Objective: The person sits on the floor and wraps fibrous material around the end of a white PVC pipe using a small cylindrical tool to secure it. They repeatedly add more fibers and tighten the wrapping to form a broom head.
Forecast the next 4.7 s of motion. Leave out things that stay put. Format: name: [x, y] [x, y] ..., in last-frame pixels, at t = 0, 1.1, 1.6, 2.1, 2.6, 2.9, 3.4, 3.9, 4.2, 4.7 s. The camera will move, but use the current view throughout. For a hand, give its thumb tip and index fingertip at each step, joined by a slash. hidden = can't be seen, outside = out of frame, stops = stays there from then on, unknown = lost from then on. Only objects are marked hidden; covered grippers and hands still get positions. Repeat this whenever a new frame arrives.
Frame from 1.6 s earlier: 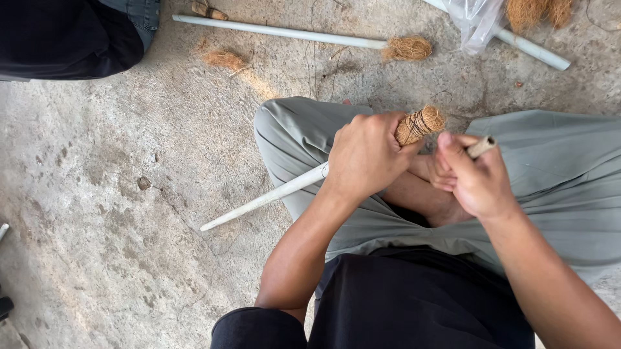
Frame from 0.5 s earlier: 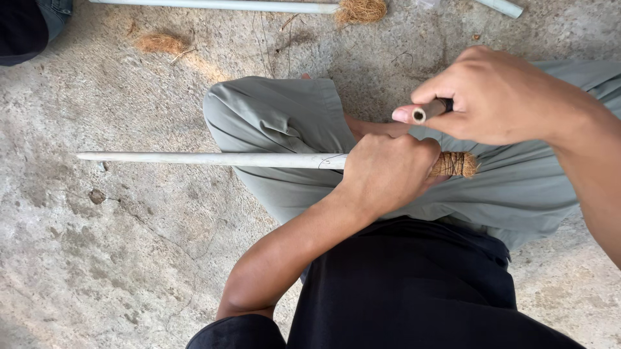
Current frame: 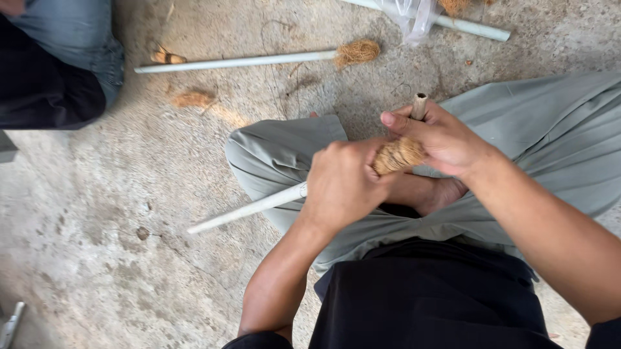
white PVC pipe with thread-bound fiber head: [303, 190] [277, 177] [278, 168] [296, 171] [316, 178] [313, 166] [303, 165] [311, 170] [303, 170] [308, 161]
small tube spool of black thread: [417, 112] [427, 121] [407, 199] [430, 117] [437, 100] [461, 134] [443, 143] [454, 142] [449, 137] [470, 134]
left hand: [401, 166]/[393, 145] [355, 112]/[336, 127] [370, 106]/[352, 114] [417, 161]/[409, 163] [427, 171]/[414, 171] [431, 150]/[396, 140] [413, 106]/[386, 115] [422, 156]/[432, 80] [406, 115]/[401, 96] [398, 112]/[378, 115]
right hand: [391, 116]/[399, 139] [400, 114]/[401, 145] [383, 183]/[409, 191] [412, 120]/[423, 113] [400, 116]/[449, 126] [425, 119]/[421, 130] [422, 113]/[406, 126] [417, 123]/[408, 123] [410, 121]/[406, 113] [449, 109]/[425, 139]

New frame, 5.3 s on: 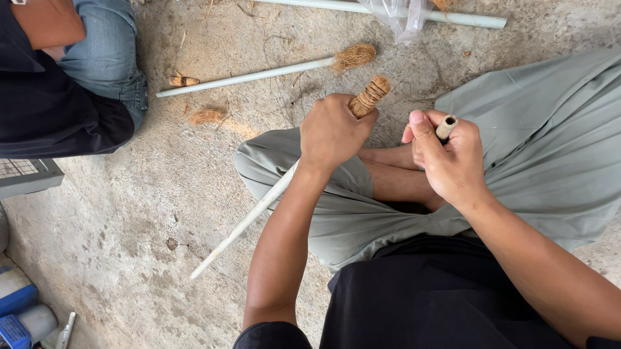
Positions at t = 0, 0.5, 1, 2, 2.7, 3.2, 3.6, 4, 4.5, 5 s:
white PVC pipe with thread-bound fiber head: [289, 176] [284, 173] [274, 167] [299, 174] [321, 187] [309, 172] [307, 179] [296, 178] [285, 184] [296, 184]
small tube spool of black thread: [441, 134] [403, 161] [404, 133] [415, 121] [442, 150] [461, 130] [454, 137] [443, 146] [426, 185] [425, 113]
left hand: [375, 110]/[359, 115] [362, 109]/[354, 115] [400, 140]/[395, 147] [414, 156]/[391, 153] [391, 118]/[376, 128] [392, 114]/[375, 121] [390, 123]/[375, 127] [365, 107]/[351, 116] [395, 141]/[390, 145] [422, 171]/[408, 172]
right hand: [415, 116]/[412, 143] [380, 151]/[400, 161] [412, 131]/[403, 128] [391, 128]/[398, 142] [413, 127]/[418, 161] [434, 108]/[427, 136] [430, 117]/[423, 147] [420, 130]/[423, 159] [394, 164]/[424, 178] [401, 118]/[446, 126]

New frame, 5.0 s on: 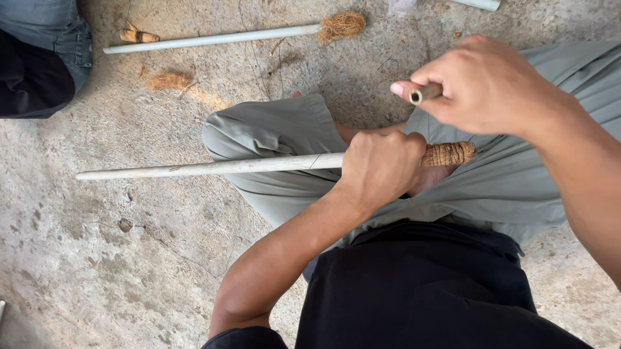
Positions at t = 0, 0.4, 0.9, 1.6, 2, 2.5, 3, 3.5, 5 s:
white PVC pipe with thread-bound fiber head: [279, 164] [293, 162] [289, 148] [287, 140] [279, 142] [269, 152] [290, 152] [311, 163] [323, 167]
small tube spool of black thread: [431, 91] [430, 98] [455, 110] [444, 125] [422, 175] [426, 124] [425, 84] [438, 99] [432, 124]
left hand: [419, 155]/[404, 156] [422, 150]/[411, 148] [407, 114]/[386, 111] [384, 87]/[373, 85] [381, 94]/[371, 94] [405, 136]/[395, 140] [416, 138]/[405, 143] [441, 162]/[411, 137] [421, 119]/[394, 98]
right hand: [404, 95]/[451, 108] [396, 107]/[433, 126] [422, 109]/[435, 131] [422, 109]/[425, 142] [395, 152]/[433, 172] [413, 117]/[441, 127] [391, 98]/[439, 107] [409, 97]/[425, 125] [428, 102]/[399, 94]

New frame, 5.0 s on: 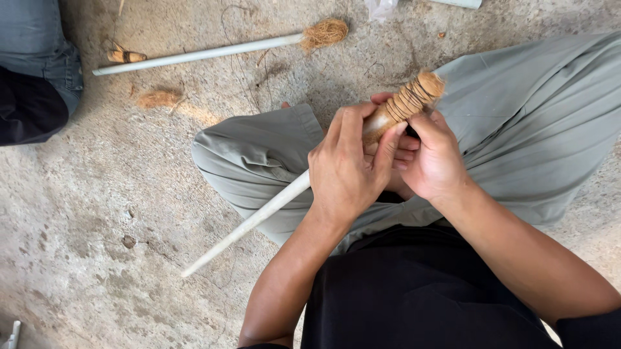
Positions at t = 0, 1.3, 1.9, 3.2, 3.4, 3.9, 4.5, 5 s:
white PVC pipe with thread-bound fiber head: [307, 179] [328, 197] [328, 197] [385, 185] [386, 188] [367, 184] [359, 186] [360, 188]
small tube spool of black thread: [415, 128] [442, 116] [469, 105] [442, 127] [439, 125] [426, 118] [427, 110] [390, 113]
left hand: [400, 127]/[371, 107] [375, 81]/[359, 106] [358, 93]/[390, 90] [403, 109]/[417, 95] [414, 102]/[411, 80] [392, 95]/[386, 83] [379, 93]/[377, 99] [405, 105]/[394, 92]
right hand: [409, 106]/[380, 100] [415, 100]/[420, 134] [442, 90]/[449, 126] [440, 114]/[433, 123] [438, 114]/[426, 118] [419, 103]/[412, 108] [420, 103]/[413, 119] [414, 98]/[416, 104]

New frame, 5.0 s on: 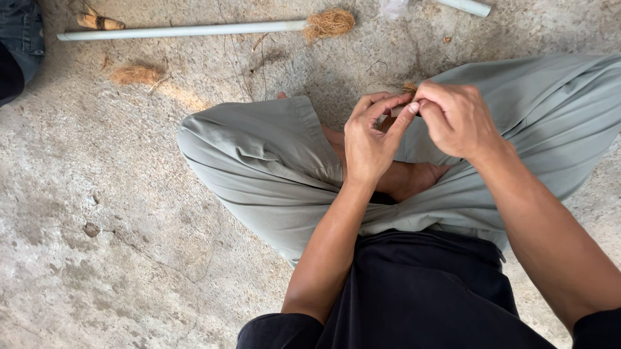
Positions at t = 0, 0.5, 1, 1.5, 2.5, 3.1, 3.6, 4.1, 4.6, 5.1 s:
white PVC pipe with thread-bound fiber head: [363, 191] [362, 191] [365, 191] [367, 190] [370, 205] [373, 208] [369, 211] [368, 205] [363, 225] [338, 233]
small tube spool of black thread: [398, 114] [405, 111] [409, 108] [402, 101] [383, 122] [319, 139] [302, 170] [336, 137] [337, 135] [326, 121]
left hand: [416, 108]/[405, 93] [420, 116]/[408, 101] [412, 102]/[408, 100] [391, 92]/[385, 106] [395, 119]/[379, 121] [347, 121]/[329, 160] [328, 154]/[309, 190] [337, 134]/[353, 145] [345, 137]/[355, 132] [331, 120]/[342, 126]
right hand: [424, 101]/[424, 107] [419, 81]/[415, 75] [436, 52]/[435, 59] [403, 78]/[402, 95] [393, 83]/[403, 103] [400, 85]/[414, 101] [411, 79]/[427, 95] [415, 72]/[402, 88] [445, 70]/[424, 80] [428, 59]/[428, 56]

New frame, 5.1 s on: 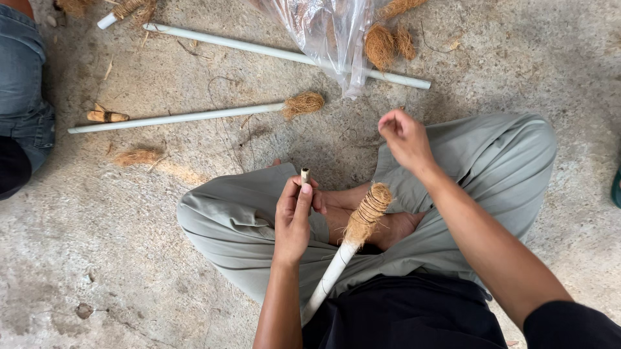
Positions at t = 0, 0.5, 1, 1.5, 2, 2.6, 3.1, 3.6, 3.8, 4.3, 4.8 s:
small tube spool of black thread: [305, 184] [280, 192] [321, 167] [326, 168] [333, 169] [325, 169] [319, 167] [322, 168] stops
large clump of coconut fiber: [379, 46] [379, 46] [375, 126] [344, 164] [344, 165] [341, 166] [341, 160] [340, 156] [347, 155] [392, 164] [390, 154]
left hand: [309, 184]/[318, 188] [290, 187]/[299, 189] [335, 159]/[334, 178] [348, 166]/[340, 154] [350, 166]/[343, 164] [346, 160]/[345, 172] [343, 159]/[339, 169] [342, 158]/[341, 161] [338, 157]/[340, 156] [324, 156]/[336, 158] [331, 161]/[335, 164]
right hand: [382, 130]/[382, 127] [381, 65]/[395, 48] [395, 128]/[380, 136] [366, 159]/[361, 173] [355, 158]/[351, 153] [363, 153]/[366, 170] [358, 156]/[353, 153] [351, 160]/[344, 157] [358, 156]/[352, 150] [404, 167]/[388, 168] [401, 152]/[384, 160]

